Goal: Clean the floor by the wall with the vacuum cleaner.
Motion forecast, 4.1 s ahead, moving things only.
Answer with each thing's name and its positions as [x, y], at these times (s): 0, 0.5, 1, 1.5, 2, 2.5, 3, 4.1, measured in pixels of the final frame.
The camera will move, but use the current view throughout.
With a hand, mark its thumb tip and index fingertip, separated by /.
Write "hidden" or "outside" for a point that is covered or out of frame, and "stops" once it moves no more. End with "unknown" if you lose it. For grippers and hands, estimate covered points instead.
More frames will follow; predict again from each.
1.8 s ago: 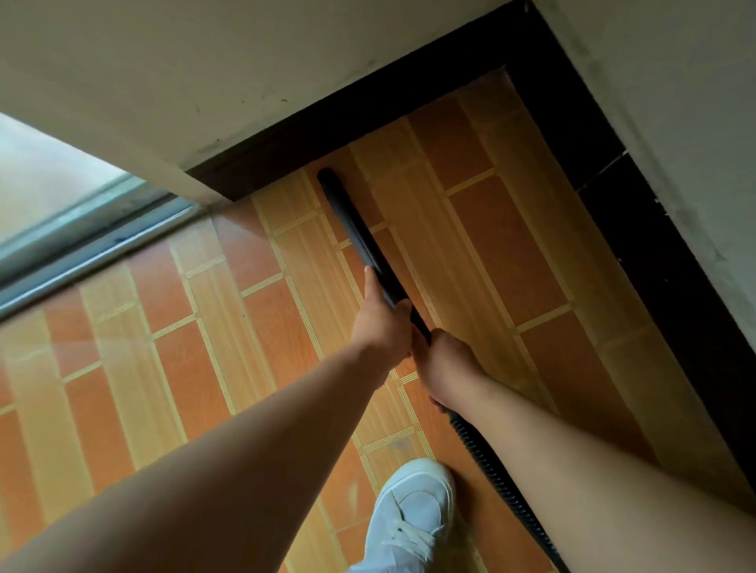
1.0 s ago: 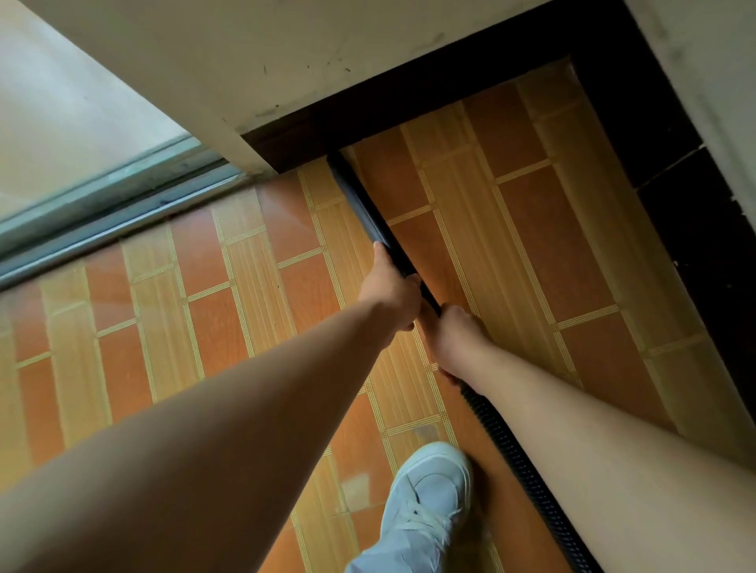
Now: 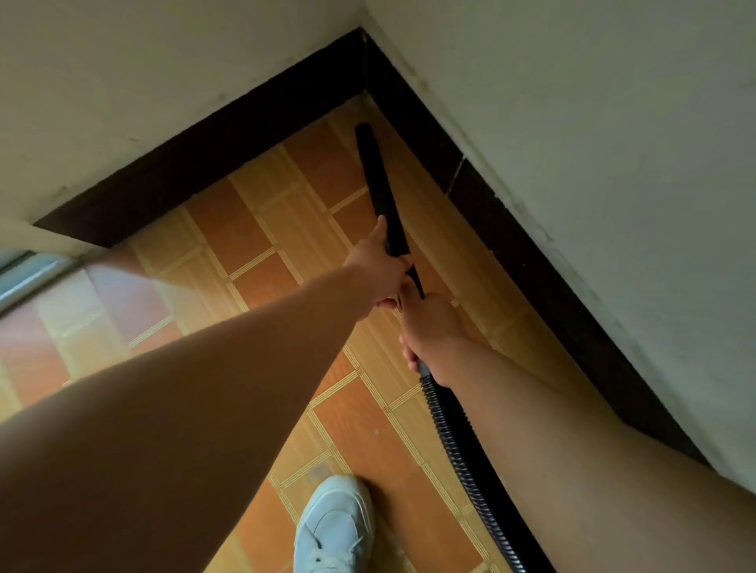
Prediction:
black vacuum wand with hose: [396, 236] [402, 248] [458, 364] [527, 476] [527, 438] [491, 369] [455, 312] outside
left hand: [408, 263]/[380, 216] [413, 280]/[388, 226] [466, 401]/[446, 336] [531, 513]/[512, 437] [531, 471]/[516, 403] [497, 399]/[476, 336] [460, 341]/[439, 281] outside/[582, 553]
right hand: [402, 278]/[394, 325] [403, 294]/[381, 330] [459, 417]/[448, 470] [524, 539]/[495, 572] [521, 492]/[499, 531] [487, 417]/[470, 458] [451, 354]/[427, 392] outside

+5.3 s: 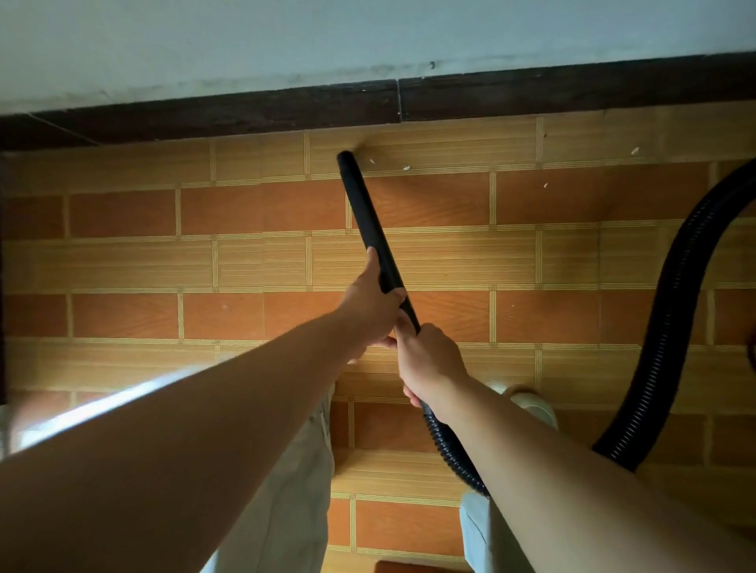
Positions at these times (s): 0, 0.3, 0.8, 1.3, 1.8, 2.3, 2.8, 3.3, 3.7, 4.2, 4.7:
black vacuum wand with hose: [387, 271] [417, 294] [419, 250] [412, 241] [411, 253] [440, 310] [451, 301] [461, 250] [449, 239] [510, 241] [549, 252]
left hand: [402, 294]/[375, 245] [430, 321]/[402, 267] [432, 274]/[404, 225] [425, 264]/[399, 215] [425, 274]/[397, 226] [454, 338]/[426, 281] [465, 331]/[439, 276] [475, 278]/[448, 227] [464, 260]/[430, 217] [520, 274]/[494, 220] [559, 280]/[534, 228]
right hand: [396, 308]/[397, 354] [428, 333]/[413, 377] [425, 291]/[420, 335] [417, 281]/[411, 326] [415, 290]/[411, 335] [449, 353]/[434, 390] [461, 349]/[447, 397] [467, 298]/[442, 335] [459, 280]/[440, 324] [512, 296]/[481, 325] [544, 309]/[522, 337]

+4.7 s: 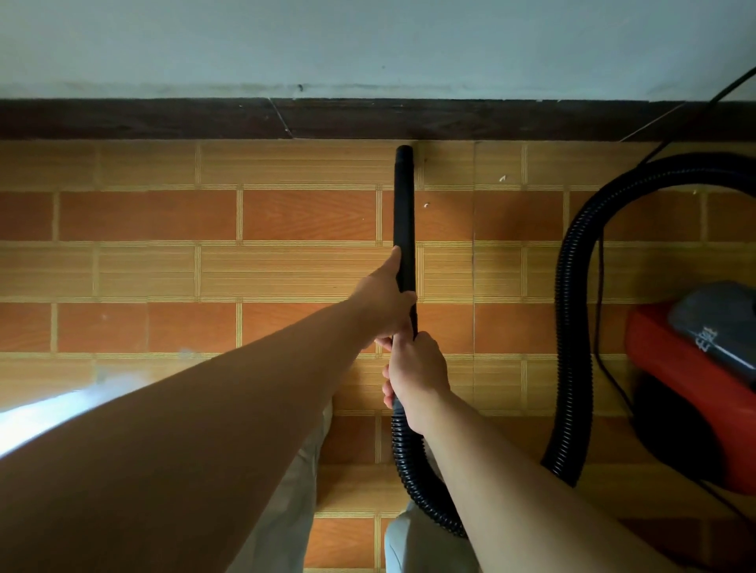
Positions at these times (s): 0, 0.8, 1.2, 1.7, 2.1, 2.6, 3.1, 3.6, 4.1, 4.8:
black vacuum wand with hose: [406, 267] [407, 272] [413, 281] [442, 345] [446, 331] [445, 340] [470, 287] [461, 270] [455, 260] [486, 277]
left hand: [411, 294]/[395, 244] [413, 296]/[397, 247] [420, 308]/[402, 257] [449, 379]/[430, 318] [453, 362]/[436, 304] [457, 372]/[429, 312] [477, 314]/[453, 258] [471, 299]/[447, 246] [463, 289]/[442, 234] [495, 296]/[473, 244]
right hand: [401, 320]/[386, 347] [405, 322]/[383, 354] [412, 331]/[393, 367] [443, 411]/[413, 434] [447, 386]/[420, 418] [455, 391]/[431, 431] [470, 335]/[448, 371] [461, 322]/[443, 355] [456, 311]/[435, 342] [483, 325]/[448, 339]

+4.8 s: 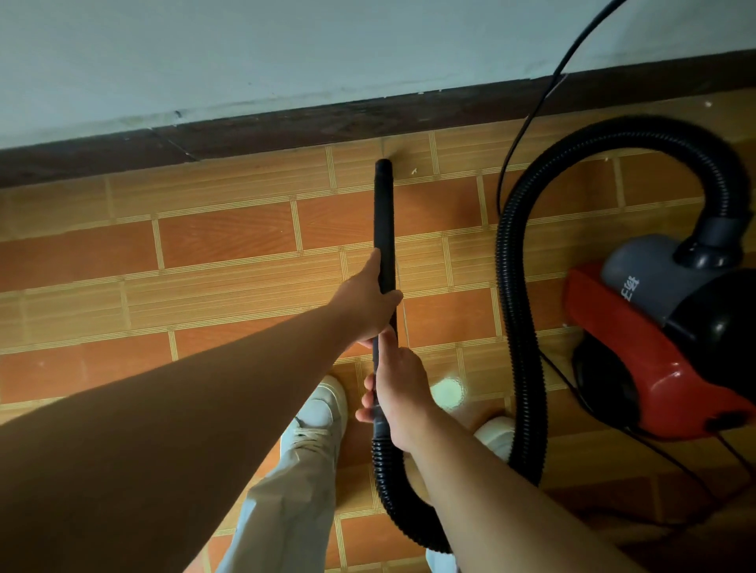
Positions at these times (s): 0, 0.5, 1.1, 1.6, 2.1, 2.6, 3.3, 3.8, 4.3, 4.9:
black vacuum wand with hose: [386, 278] [401, 289] [405, 272] [411, 262] [423, 277] [431, 287] [599, 361] [693, 284] [642, 256] [667, 268]
left hand: [398, 295]/[375, 245] [408, 302]/[388, 253] [411, 283]/[392, 236] [418, 275]/[398, 227] [431, 289]/[409, 239] [444, 302]/[414, 251] [617, 389]/[587, 300] [704, 327]/[683, 214] [653, 292]/[642, 188] [671, 305]/[672, 207]
right hand: [386, 325]/[353, 344] [383, 338]/[374, 381] [390, 321]/[376, 340] [403, 307]/[385, 330] [415, 325]/[401, 347] [433, 332]/[422, 367] [594, 440]/[563, 470] [677, 364]/[640, 402] [712, 312]/[694, 334] outside

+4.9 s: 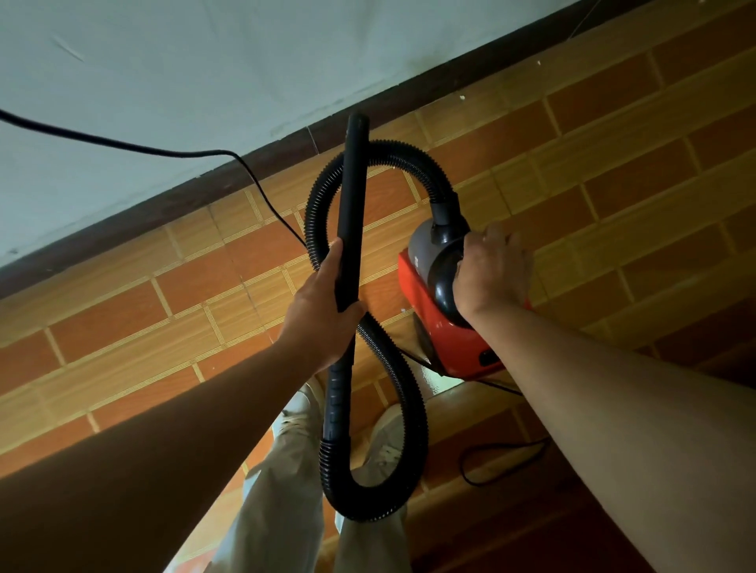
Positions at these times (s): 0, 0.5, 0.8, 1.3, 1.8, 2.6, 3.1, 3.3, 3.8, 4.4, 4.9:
black vacuum wand with hose: [347, 278] [385, 288] [399, 307] [353, 286] [320, 292] [329, 294] [323, 273] [316, 255] [308, 256] [334, 268] [316, 258]
red and black vacuum cleaner body: [458, 298] [496, 340] [505, 368] [494, 331] stops
left hand: [362, 301]/[334, 236] [395, 310]/[376, 242] [406, 331]/[393, 262] [365, 302]/[343, 241] [330, 301]/[310, 261] [327, 300]/[324, 266] [325, 276]/[315, 244] [316, 256]/[308, 226] [307, 266]/[305, 244] [336, 280]/[324, 252] [321, 272]/[314, 252]
right hand: [471, 262]/[475, 248] [526, 324]/[534, 300] [537, 353]/[549, 335] [361, 260]/[354, 277] [323, 333]/[298, 353] [318, 323]/[321, 300] [315, 305]/[329, 273] [309, 285]/[316, 255] [299, 288]/[314, 258] [329, 304]/[345, 268] [318, 286]/[324, 259]

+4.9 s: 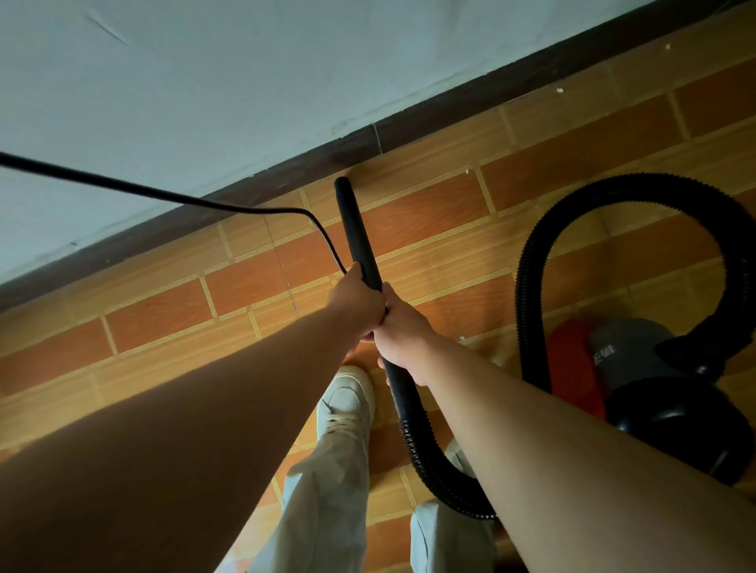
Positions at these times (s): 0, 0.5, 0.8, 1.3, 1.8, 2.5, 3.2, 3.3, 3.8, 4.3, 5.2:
black vacuum wand with hose: [371, 278] [367, 278] [393, 306] [450, 312] [469, 297] [456, 246] [462, 241] [465, 242] [459, 232] [465, 217] [561, 197]
left hand: [375, 295]/[369, 270] [374, 294]/[365, 274] [396, 321]/[378, 280] [448, 322]/[437, 277] [468, 310]/[460, 264] [461, 259]/[445, 220] [470, 252]/[457, 212] [474, 252]/[462, 214] [468, 242]/[456, 206] [468, 228]/[465, 198] [568, 196]/[556, 169]
right hand: [371, 311]/[379, 278] [372, 315]/[378, 280] [387, 349]/[398, 312] [441, 344]/[452, 315] [450, 327]/[469, 298] [453, 275]/[450, 253] [460, 265]/[451, 249] [464, 266]/[453, 253] [460, 254]/[444, 246] [452, 236]/[448, 224] [560, 210]/[532, 211]

